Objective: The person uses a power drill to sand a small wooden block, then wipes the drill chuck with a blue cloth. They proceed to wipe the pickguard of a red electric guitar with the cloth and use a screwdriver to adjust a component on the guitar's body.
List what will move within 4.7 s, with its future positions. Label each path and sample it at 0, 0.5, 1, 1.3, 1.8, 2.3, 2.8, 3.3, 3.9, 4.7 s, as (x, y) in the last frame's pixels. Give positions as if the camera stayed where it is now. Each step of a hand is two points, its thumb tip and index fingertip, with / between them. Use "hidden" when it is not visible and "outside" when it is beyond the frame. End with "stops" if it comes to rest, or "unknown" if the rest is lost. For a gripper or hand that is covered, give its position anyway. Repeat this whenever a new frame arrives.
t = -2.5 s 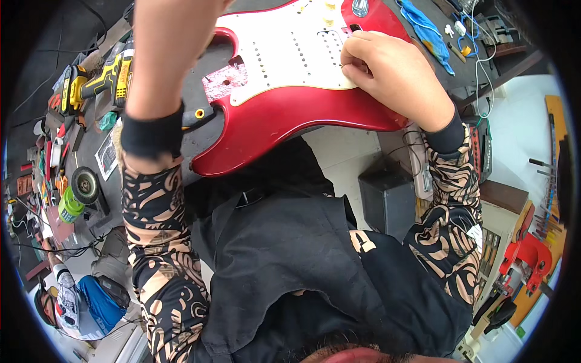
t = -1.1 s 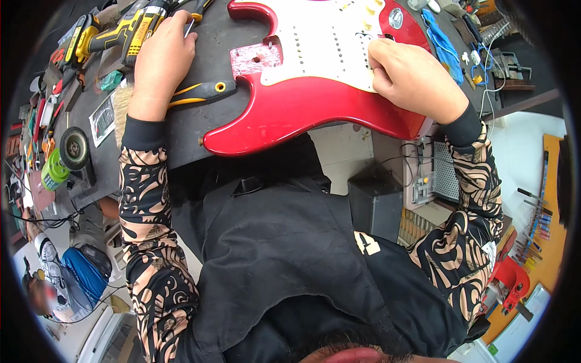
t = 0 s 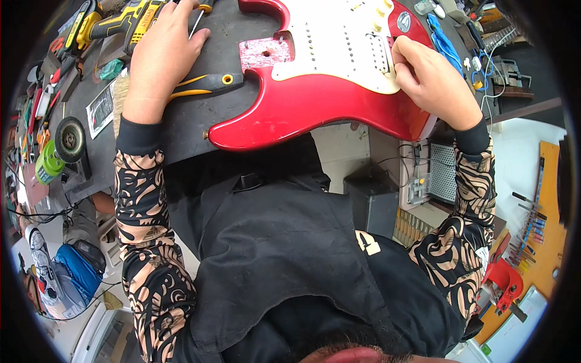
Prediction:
yellow and black cordless drill: (123, 23) (123, 23) (123, 23) (154, 14) (106, 66) (188, 234) (194, 234) (204, 231) (200, 239) (210, 229)
small metal screw: hidden hidden hidden hidden hidden (170, 164) (152, 181) (166, 174) (177, 169) (209, 132)
left hand: (204, 26)/(198, 3) (186, 17)/outside (131, 56)/(139, 37) (132, 17)/outside (96, 97)/(101, 11) (181, 222)/(148, 209) (171, 240)/(174, 215) (172, 231)/(190, 218) (205, 228)/(178, 224) (188, 221)/(189, 196)
right hand: (400, 65)/(404, 59) (395, 70)/(400, 65) (396, 70)/(393, 64) (388, 50)/(371, 38) (358, 26)/(338, 23) (166, 114)/(143, 137) (157, 156)/(139, 176) (174, 160)/(153, 179) (184, 150)/(158, 166) (136, 186)/(133, 176)

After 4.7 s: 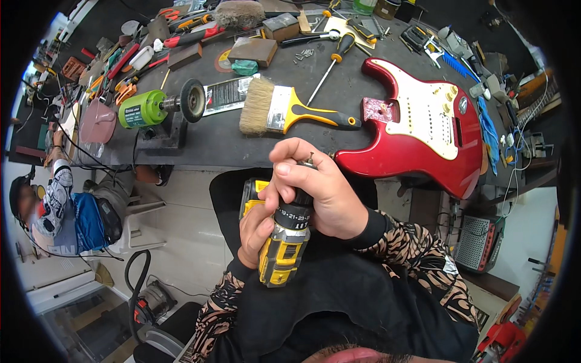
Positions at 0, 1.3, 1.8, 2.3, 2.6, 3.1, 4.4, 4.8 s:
yellow and black cordless drill: (283, 238) (210, 212) (214, 213) (219, 212) stops
wooden sanding block: (252, 51) (308, 125) (299, 141) (305, 139) stops
small metal screw: (310, 157) (274, 149) (271, 155) (278, 158) (279, 158) (277, 155) (283, 162) (288, 166)
left hand: (266, 224)/(271, 205) (233, 236)/(209, 176) (233, 228)/(216, 183) (238, 230)/(222, 181) (238, 229)/(222, 182) (238, 228)/(227, 185) (238, 231)/(240, 197) (240, 234)/(228, 185)
right hand: (282, 166)/(272, 158) (357, 125)/(289, 96) (336, 105)/(268, 123) (336, 110)/(276, 118) (338, 110)/(276, 117) (337, 111)/(277, 118) (339, 108)/(278, 115) (337, 109)/(282, 112)

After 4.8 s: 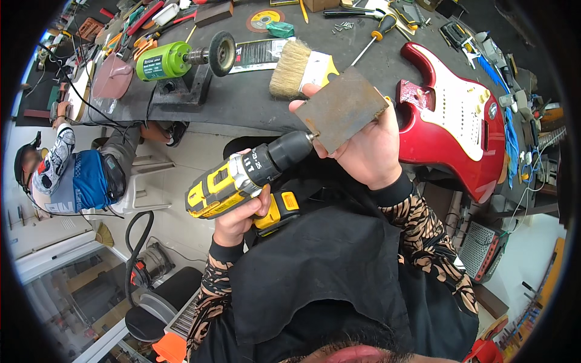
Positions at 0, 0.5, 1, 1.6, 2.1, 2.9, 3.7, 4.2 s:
small metal screw: (316, 135) (310, 130) (312, 131) (312, 128) (307, 125) (310, 127) (309, 123) (311, 120)
left hand: (256, 202)/(248, 148) (252, 197)/(262, 166) (252, 197)/(266, 177) (253, 199)/(261, 170) stops
right hand: (376, 85)/(318, 78) (378, 85)/(316, 76) (375, 86)/(319, 77) (383, 83)/(321, 78) (383, 82)/(316, 76) (371, 89)/(314, 84) (382, 103)/(308, 91) (368, 104)/(313, 90)

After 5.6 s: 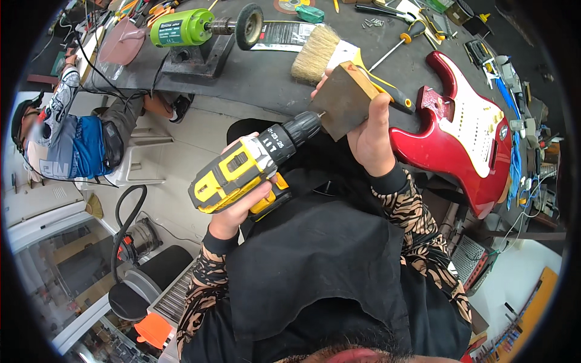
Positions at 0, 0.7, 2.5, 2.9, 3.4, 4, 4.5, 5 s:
yellow and black cordless drill: (250, 165) (250, 161) (256, 166) (258, 165) (254, 161) (252, 159) (248, 157) (249, 147)
small metal screw: (322, 113) (323, 111) (338, 119) (339, 119) (331, 107) (336, 106) (334, 98) (336, 100)
left hand: (268, 185)/(252, 138) (261, 179)/(257, 151) (274, 184)/(255, 135) (274, 184)/(257, 135) (274, 180)/(253, 133) (273, 178)/(250, 128) (269, 180)/(249, 133) (263, 173)/(264, 150)
right hand: (392, 96)/(335, 66) (391, 98)/(331, 71) (391, 96)/(327, 75) (392, 94)/(329, 75) (394, 92)/(330, 74) (385, 92)/(324, 74) stops

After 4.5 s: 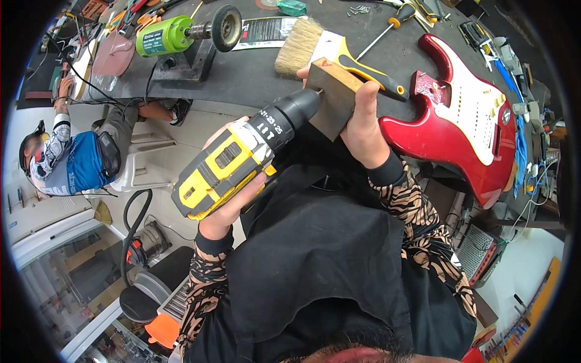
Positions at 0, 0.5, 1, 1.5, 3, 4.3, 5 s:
yellow and black cordless drill: (239, 157) (238, 148) (239, 147) (237, 158) (212, 161) (223, 176) (224, 177)
wooden sanding block: (333, 97) (333, 99) (335, 98) (329, 97) (313, 96) (309, 113) (309, 113)
small metal screw: (321, 91) (323, 93) (325, 94) (320, 88) (270, 92) (284, 103) (289, 105)
left hand: (260, 179)/(238, 133) (253, 173)/(253, 150) (252, 172)/(256, 146) (259, 177)/(232, 127) (233, 182)/(211, 133) (240, 183)/(201, 149) (241, 187)/(205, 150)
right hand: (377, 82)/(306, 67) (382, 80)/(307, 67) (391, 78)/(311, 62) (368, 93)/(310, 64) (304, 120)/(305, 74) (318, 125)/(302, 93) (320, 125)/(303, 95)

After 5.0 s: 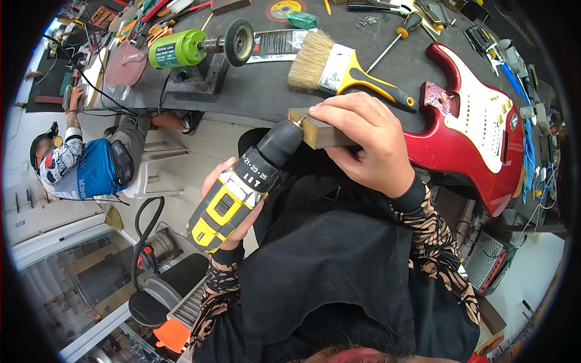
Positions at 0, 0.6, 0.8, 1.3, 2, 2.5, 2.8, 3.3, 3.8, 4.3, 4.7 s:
wooden sanding block: (322, 129) (323, 128) (323, 129) (324, 128) (324, 128) (324, 129) (324, 128) (324, 128) (325, 124) (329, 113) (330, 114)
small metal screw: (302, 119) (304, 122) (304, 121) (305, 121) (305, 121) (306, 122) (306, 122) (306, 121) (307, 123) (312, 133) (314, 137)
right hand: (333, 140)/(317, 111) (329, 141)/(316, 112) (329, 140)/(316, 111) (328, 140)/(315, 109) (328, 140)/(315, 110) (328, 139)/(316, 109) (329, 141)/(316, 110) (328, 139)/(316, 109) (335, 135)/(315, 109) (343, 122)/(318, 109) (340, 122)/(320, 112)

